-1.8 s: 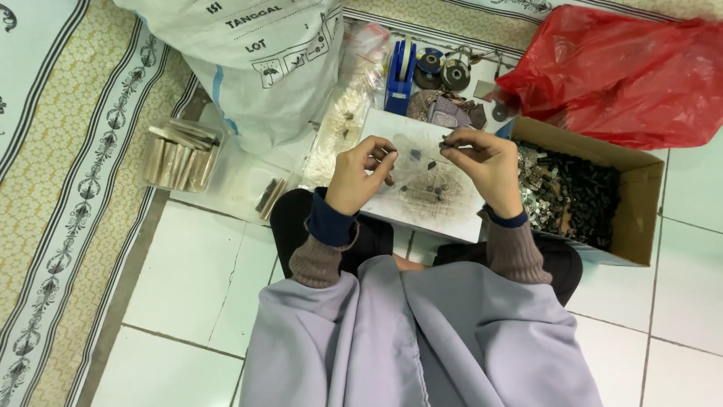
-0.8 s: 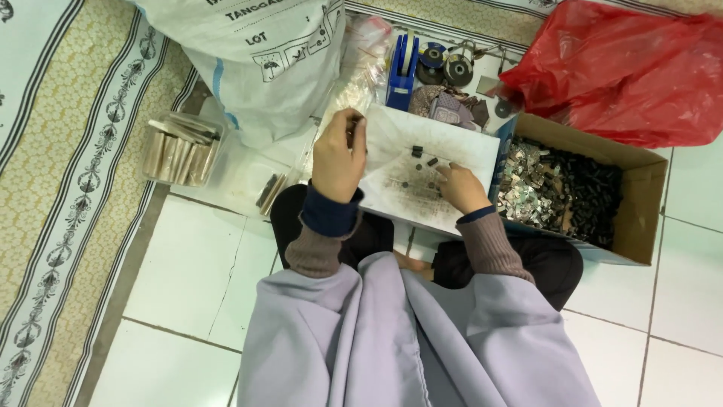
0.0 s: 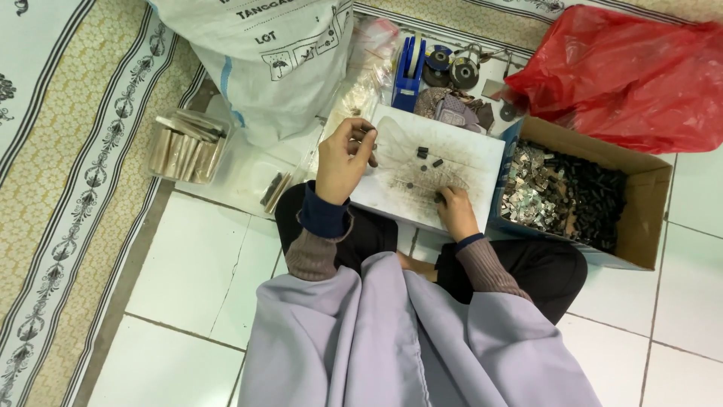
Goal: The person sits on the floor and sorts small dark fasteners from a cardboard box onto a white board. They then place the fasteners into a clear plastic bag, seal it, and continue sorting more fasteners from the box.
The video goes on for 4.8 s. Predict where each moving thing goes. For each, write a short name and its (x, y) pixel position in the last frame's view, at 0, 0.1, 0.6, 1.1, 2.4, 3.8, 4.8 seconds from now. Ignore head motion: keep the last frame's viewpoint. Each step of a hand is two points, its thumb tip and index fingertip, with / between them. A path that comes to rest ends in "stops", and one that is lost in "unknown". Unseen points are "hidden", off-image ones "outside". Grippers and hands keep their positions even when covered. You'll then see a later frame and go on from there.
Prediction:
clear plastic bag: (386, 153) (388, 154) (410, 161) (425, 163) (384, 158) (403, 161) (403, 152)
small dark fastener: (439, 197) (443, 195) (456, 164) hidden hidden hidden hidden
left hand: (371, 132)/(373, 129) (371, 137)/(373, 134) (395, 153)/(396, 150) (411, 147)/(412, 144) (357, 148)/(359, 144) (394, 149)/(395, 144) (384, 133)/(389, 128)
right hand: (441, 202)/(438, 191) (440, 202)/(440, 190) (457, 172)/(458, 159) (450, 157)/(448, 145) (408, 192)/(405, 188) (421, 173)/(419, 164) (451, 150)/(450, 135)

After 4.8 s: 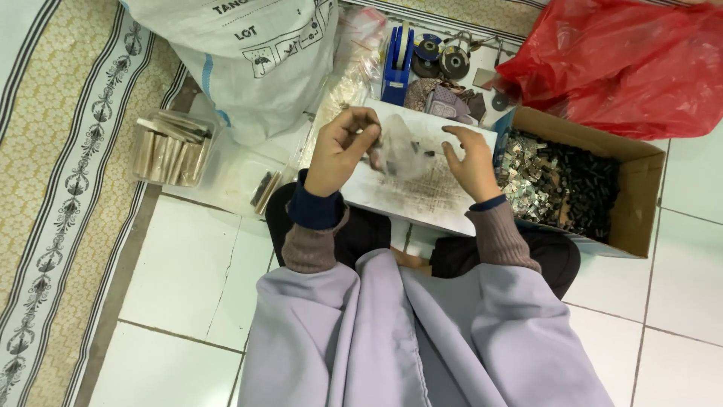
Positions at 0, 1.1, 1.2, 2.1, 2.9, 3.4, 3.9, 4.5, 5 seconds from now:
clear plastic bag: (395, 149) (391, 152) (391, 150) (374, 145) (418, 117) (384, 132) (399, 118) (404, 119) (407, 118)
left hand: (375, 130)/(380, 125) (372, 134)/(379, 130) (371, 134)/(378, 131) (346, 110)/(352, 105) (398, 178)/(402, 150) (416, 184)/(413, 165) (422, 178)/(416, 158) (413, 176)/(406, 155) (424, 183)/(416, 162)
right hand: (446, 143)/(444, 128) (423, 160)/(421, 159) (421, 157)/(422, 154) (477, 144)/(453, 107) (406, 150)/(409, 150) (405, 178)/(408, 148) (432, 156)/(434, 143) (423, 166)/(420, 147) (424, 168)/(424, 158)

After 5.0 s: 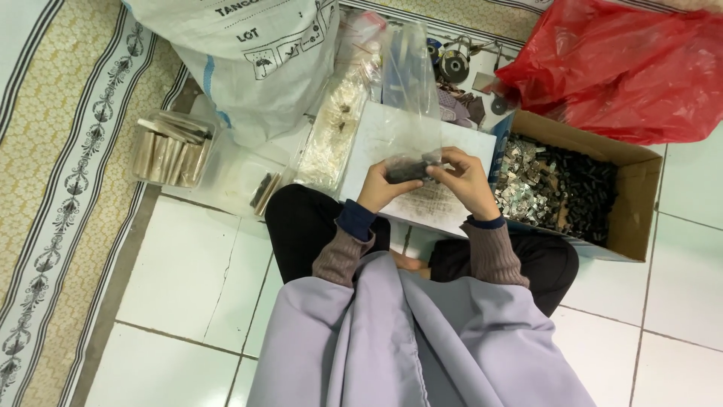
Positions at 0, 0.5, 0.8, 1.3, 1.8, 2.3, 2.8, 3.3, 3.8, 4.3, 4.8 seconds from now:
clear plastic bag: (410, 119) (418, 121) (433, 122) (429, 135) (428, 133) (431, 161) (428, 163) (428, 173) (432, 175) (428, 177) (434, 175)
left hand: (426, 184)/(418, 163) (423, 183)/(413, 158) (421, 170)/(414, 156) (409, 156)/(407, 165) (419, 178)/(412, 162) (398, 156)/(405, 154) (419, 167)/(422, 164) (422, 168)/(421, 161) (422, 162)/(428, 169) (433, 169)/(435, 163) (430, 160)/(435, 154)
right hand: (427, 168)/(426, 158) (426, 169)/(428, 155) (429, 169)/(427, 151) (434, 155)/(420, 168) (427, 167)/(423, 159) (451, 163)/(444, 160) (436, 180)/(437, 172) (455, 170)/(448, 176) (460, 166)/(455, 168) (439, 159)/(444, 156) (465, 165)/(465, 156)

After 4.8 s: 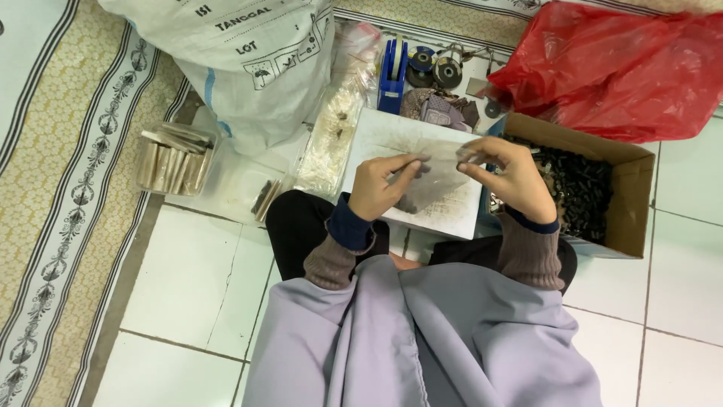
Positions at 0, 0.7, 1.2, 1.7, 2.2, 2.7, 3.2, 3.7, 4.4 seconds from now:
clear plastic bag: (429, 177) (436, 169) (426, 182) (406, 160) (405, 165) (407, 170) stops
left hand: (424, 162)/(429, 157) (425, 156)/(430, 148) (408, 165)/(409, 158) (397, 128)/(376, 105) (403, 204)/(404, 182) (401, 202)/(398, 193) (403, 199)/(397, 165) (403, 162)/(402, 138) (403, 161)/(399, 136)
right hand: (458, 167)/(458, 158) (472, 169)/(495, 118) (442, 189)/(444, 187) (436, 146)/(451, 129) (401, 208)/(400, 189) (410, 204)/(409, 193) (404, 198)/(404, 175) (403, 198)/(407, 175) (406, 150)/(412, 128)

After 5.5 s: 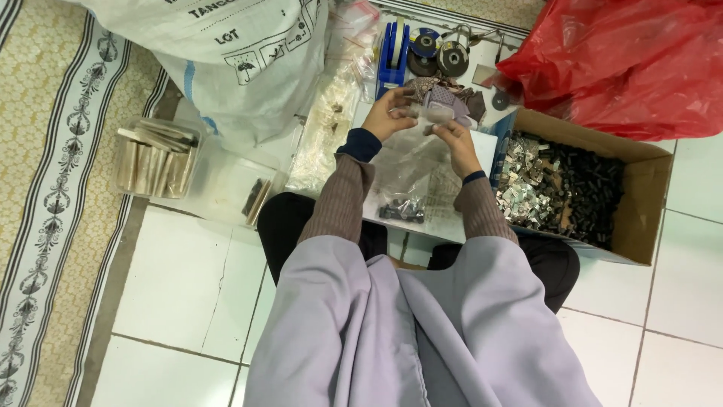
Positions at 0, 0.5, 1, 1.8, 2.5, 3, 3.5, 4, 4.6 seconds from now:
clear plastic bag: (411, 164) (409, 161) (413, 159) (411, 159) (411, 154) (411, 149) (411, 152) (409, 155) (412, 160)
left hand: (418, 121)/(410, 86) (403, 112)/(395, 94) (418, 139)/(417, 121) (442, 120)/(439, 95) (417, 99)/(396, 72) (397, 101)/(398, 90) (394, 106)/(403, 102) (399, 110)/(402, 90) (404, 129)/(398, 125)
right hand: (431, 123)/(429, 126) (443, 110)/(437, 108) (453, 102)/(452, 97) (430, 122)/(449, 91) (441, 128)/(441, 126) (446, 104)/(449, 97) (449, 105)/(449, 104) (445, 116)/(450, 95) (447, 128)/(443, 126)

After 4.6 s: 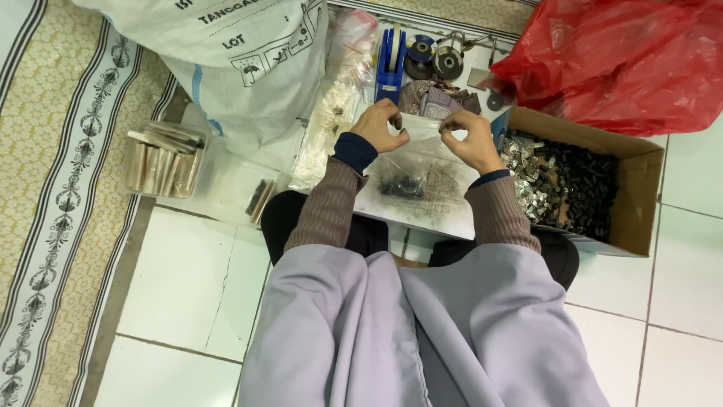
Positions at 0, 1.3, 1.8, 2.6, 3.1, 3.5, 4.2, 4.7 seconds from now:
left hand: (403, 130)/(397, 127) (396, 125)/(406, 113) (408, 128)/(409, 113) (409, 142)/(403, 130) (405, 147)/(409, 132) (400, 153)/(399, 149) (397, 150)/(401, 147) (399, 151)/(399, 132)
right hand: (445, 128)/(440, 127) (443, 133)/(445, 129) (446, 135)/(437, 136) (437, 146)/(431, 142) (433, 149)/(432, 140) (435, 152)/(429, 148) (433, 153)/(431, 146) (435, 157)/(432, 159)

